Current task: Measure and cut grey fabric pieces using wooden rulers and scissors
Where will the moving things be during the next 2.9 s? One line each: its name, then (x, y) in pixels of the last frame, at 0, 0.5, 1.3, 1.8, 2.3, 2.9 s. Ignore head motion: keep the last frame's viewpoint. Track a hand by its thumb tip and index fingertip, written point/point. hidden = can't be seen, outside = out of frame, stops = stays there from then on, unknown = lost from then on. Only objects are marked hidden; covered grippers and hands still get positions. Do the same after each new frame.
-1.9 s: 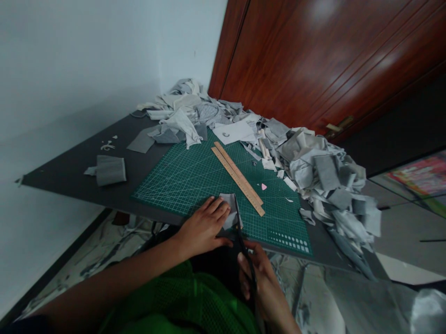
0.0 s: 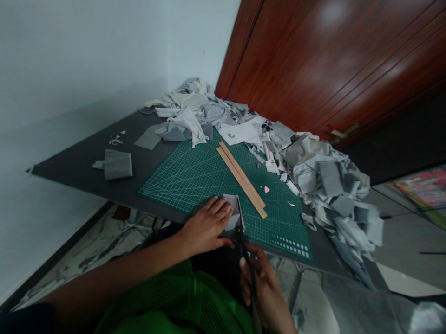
black scissors: (242, 240) (243, 238) (242, 235) (257, 257) (272, 280) (265, 245)
left hand: (235, 248)/(235, 213) (234, 246)/(235, 213) (233, 245)/(235, 213) (233, 248)/(235, 214) (235, 233)/(238, 209) (227, 207)/(224, 206)

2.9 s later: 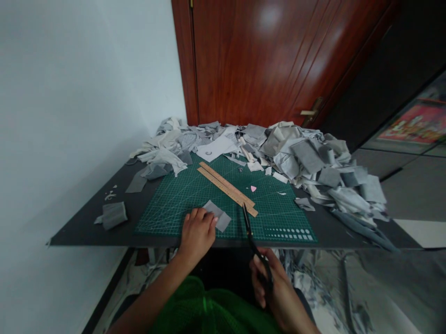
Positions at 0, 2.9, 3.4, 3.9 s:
left hand: (215, 219)/(215, 219) (225, 236)/(225, 220) (227, 241)/(225, 222) (227, 241)/(225, 223)

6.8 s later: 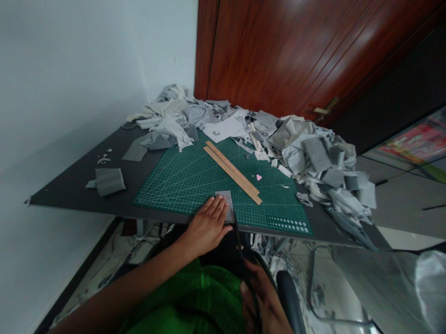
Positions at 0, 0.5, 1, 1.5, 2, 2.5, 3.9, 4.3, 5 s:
black scissors: (241, 254) (241, 255) (241, 248) (240, 248) (239, 248) (241, 248) (241, 247) (241, 245) (238, 242)
right hand: (242, 281)/(241, 264) (243, 281)/(241, 264) (243, 270)/(241, 257) (240, 270)/(238, 255) (240, 272)/(238, 255) (245, 270)/(245, 257) (241, 270)/(242, 255) (241, 264)/(242, 252) (237, 261)/(239, 248)

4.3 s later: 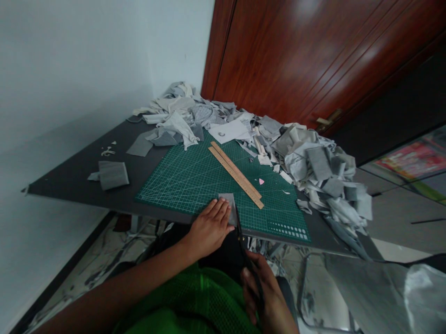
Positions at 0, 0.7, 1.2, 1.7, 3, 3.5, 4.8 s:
black scissors: (243, 248) (241, 245) (241, 245) (241, 240) (242, 240) (240, 238) (239, 242)
small grey fabric piece: (228, 208) (228, 208) (228, 208) (228, 208) (227, 208) (227, 208) (211, 193)
left hand: (234, 228)/(231, 209) (233, 228)/(231, 209) (234, 228)/(231, 209) (234, 228)/(232, 209) (234, 228)/(232, 209) (233, 228)/(232, 209) (214, 205)/(212, 193)
right hand: (244, 267)/(244, 256) (240, 264)/(241, 251) (240, 263)/(240, 252) (241, 257)/(241, 246) (246, 252)/(242, 246) (239, 252)/(240, 241) (242, 260)/(231, 249)

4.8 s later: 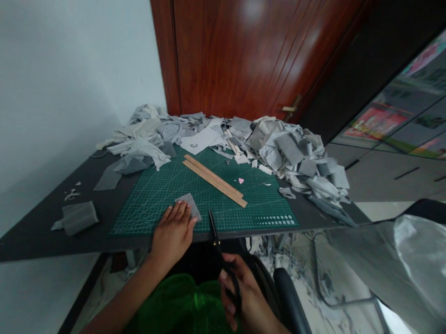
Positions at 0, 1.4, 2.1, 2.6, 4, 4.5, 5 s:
black scissors: (219, 251) (264, 186) stops
small grey fabric piece: (189, 209) (206, 199) (207, 200) (210, 196) (197, 197) (206, 194) (209, 197)
wooden ruler: (214, 184) (214, 184) (206, 180) (213, 177) (196, 195) (204, 196) (201, 200)
left hand: (194, 220)/(192, 208) (203, 201)/(208, 193) (204, 203)/(210, 196) (211, 208)/(216, 203) (186, 196)/(195, 186) (213, 215)/(218, 198) (207, 210)/(210, 211)
right hand: (223, 269)/(218, 260) (271, 199)/(267, 192) (223, 202)/(219, 196) (239, 199)/(234, 198) (202, 213)/(198, 196) (216, 207)/(209, 199) (220, 202)/(218, 196)

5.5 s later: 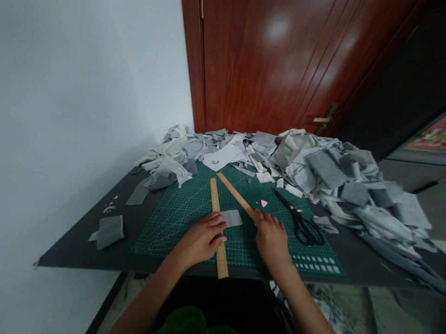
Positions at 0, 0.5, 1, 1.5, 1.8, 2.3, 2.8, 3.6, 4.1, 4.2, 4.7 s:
wooden ruler: (239, 199) (242, 199) (234, 199) (237, 207) (238, 213) (235, 212) (236, 214) (238, 213) stops
left hand: (225, 238)/(232, 230) (225, 240)/(236, 235) (221, 237)/(229, 227) (211, 223)/(217, 217) (209, 220)/(214, 221) (213, 223)/(220, 221) (210, 221)/(218, 217) (213, 221)/(218, 215) (211, 222)/(219, 216) stops
right hand: (262, 224)/(256, 212) (256, 217)/(252, 222) (241, 223)/(235, 220) (242, 242)/(240, 229) (244, 241)/(239, 236) (237, 234)/(227, 222) (237, 235)/(228, 223) (231, 237)/(228, 224) (223, 240)/(222, 221) stops

